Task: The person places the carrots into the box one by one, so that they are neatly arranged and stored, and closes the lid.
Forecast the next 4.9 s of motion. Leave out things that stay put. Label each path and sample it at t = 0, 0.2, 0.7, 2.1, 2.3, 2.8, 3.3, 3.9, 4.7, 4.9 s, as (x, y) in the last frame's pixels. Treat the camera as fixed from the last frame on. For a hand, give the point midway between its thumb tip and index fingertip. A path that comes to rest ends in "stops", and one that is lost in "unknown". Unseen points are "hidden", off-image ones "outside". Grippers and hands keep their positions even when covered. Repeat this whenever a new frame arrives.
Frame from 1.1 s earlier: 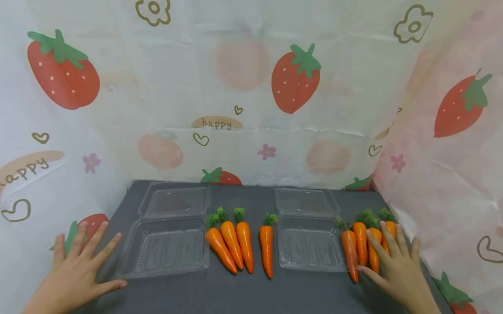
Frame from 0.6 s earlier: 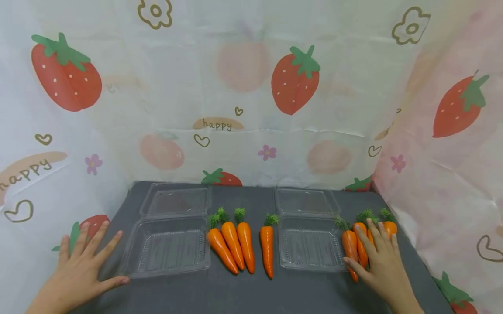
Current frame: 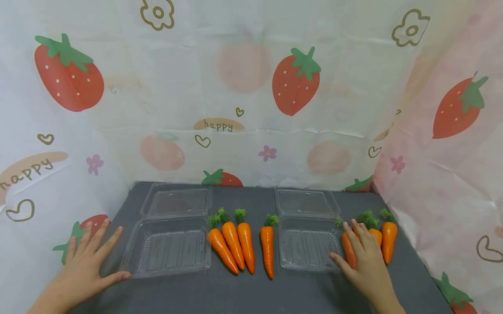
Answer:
orange toy carrot: (267, 248) (267, 248) (267, 248) (267, 248) (267, 248) (267, 248) (263, 243) (258, 240) (258, 238) (256, 235)
left hand: (133, 244) (134, 243) (133, 240) (142, 240) (142, 241) (143, 245) (143, 249) stops
right hand: (328, 233) (324, 232) (311, 229) (255, 230) (252, 231) (251, 233) (256, 233) (257, 230) (258, 227) (255, 225)

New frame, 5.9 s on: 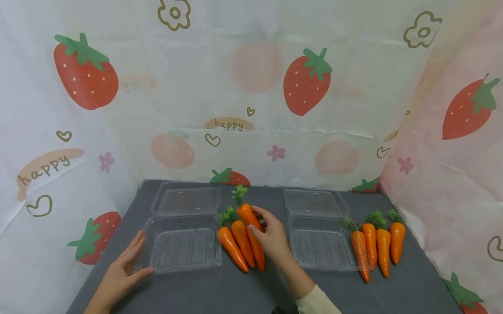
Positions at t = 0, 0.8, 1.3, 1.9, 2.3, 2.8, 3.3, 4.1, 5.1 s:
orange toy carrot: (253, 222) (225, 218) (203, 222) (186, 239) (182, 247) (179, 255) (180, 259) (184, 259) (184, 259)
right hand: (247, 211) (220, 209) (201, 214) (185, 231) (181, 239) (178, 247) (179, 251) (183, 241) (225, 231)

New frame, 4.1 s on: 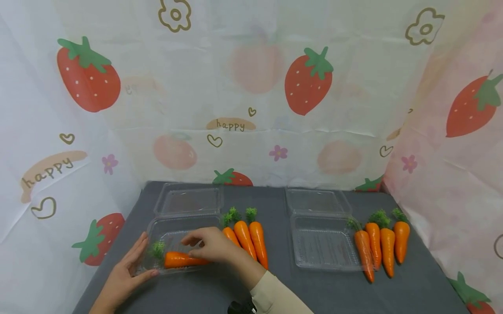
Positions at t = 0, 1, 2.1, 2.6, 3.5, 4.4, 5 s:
orange toy carrot: (259, 242) (259, 242) (258, 239) (259, 239) (262, 235) (262, 232) (254, 224)
right hand: (186, 242) (228, 231) (256, 234) (257, 235) (260, 232) (253, 227) (246, 221)

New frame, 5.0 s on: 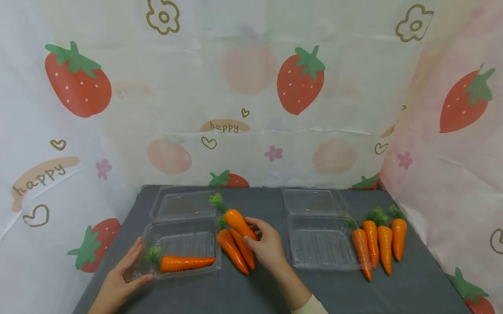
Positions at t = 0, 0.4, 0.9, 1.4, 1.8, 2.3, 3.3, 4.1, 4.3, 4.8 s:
orange toy carrot: (242, 227) (233, 226) (219, 225) (204, 229) (195, 234) (190, 240) (184, 248) stops
right hand: (242, 223) (235, 222) (222, 222) (209, 223) (201, 227) (196, 232) (189, 239) (188, 243) (188, 243) (188, 237)

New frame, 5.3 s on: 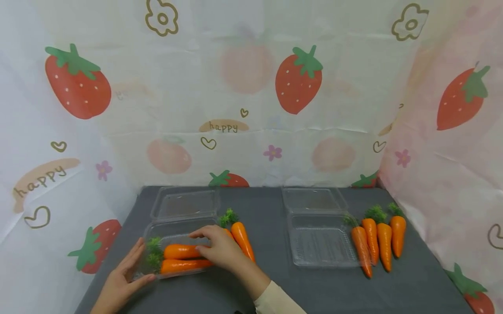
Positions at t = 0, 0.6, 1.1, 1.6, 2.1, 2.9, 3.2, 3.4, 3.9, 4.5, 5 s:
orange toy carrot: (243, 241) (243, 241) (243, 241) (243, 241) (241, 238) (245, 233) (247, 230) (247, 227) (236, 221) (227, 218) (217, 217)
right hand: (193, 236) (215, 229) (228, 226) (238, 226) (238, 227) (243, 226) (245, 223) (245, 220) (236, 215) (227, 212) (220, 212)

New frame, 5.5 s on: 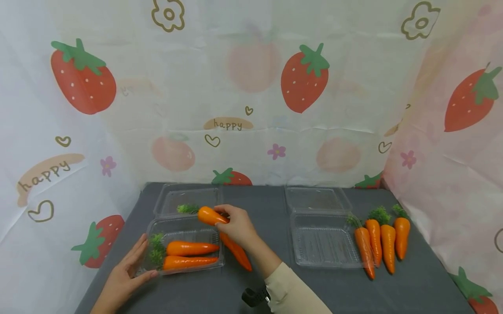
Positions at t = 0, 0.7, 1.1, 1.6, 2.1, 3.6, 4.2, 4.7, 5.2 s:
orange toy carrot: (214, 218) (200, 226) (196, 230) (190, 231) (187, 231) (193, 234) stops
right hand: (214, 212) (201, 220) (197, 222) (191, 223) (188, 223) (200, 216) (218, 221) (232, 230) (232, 235)

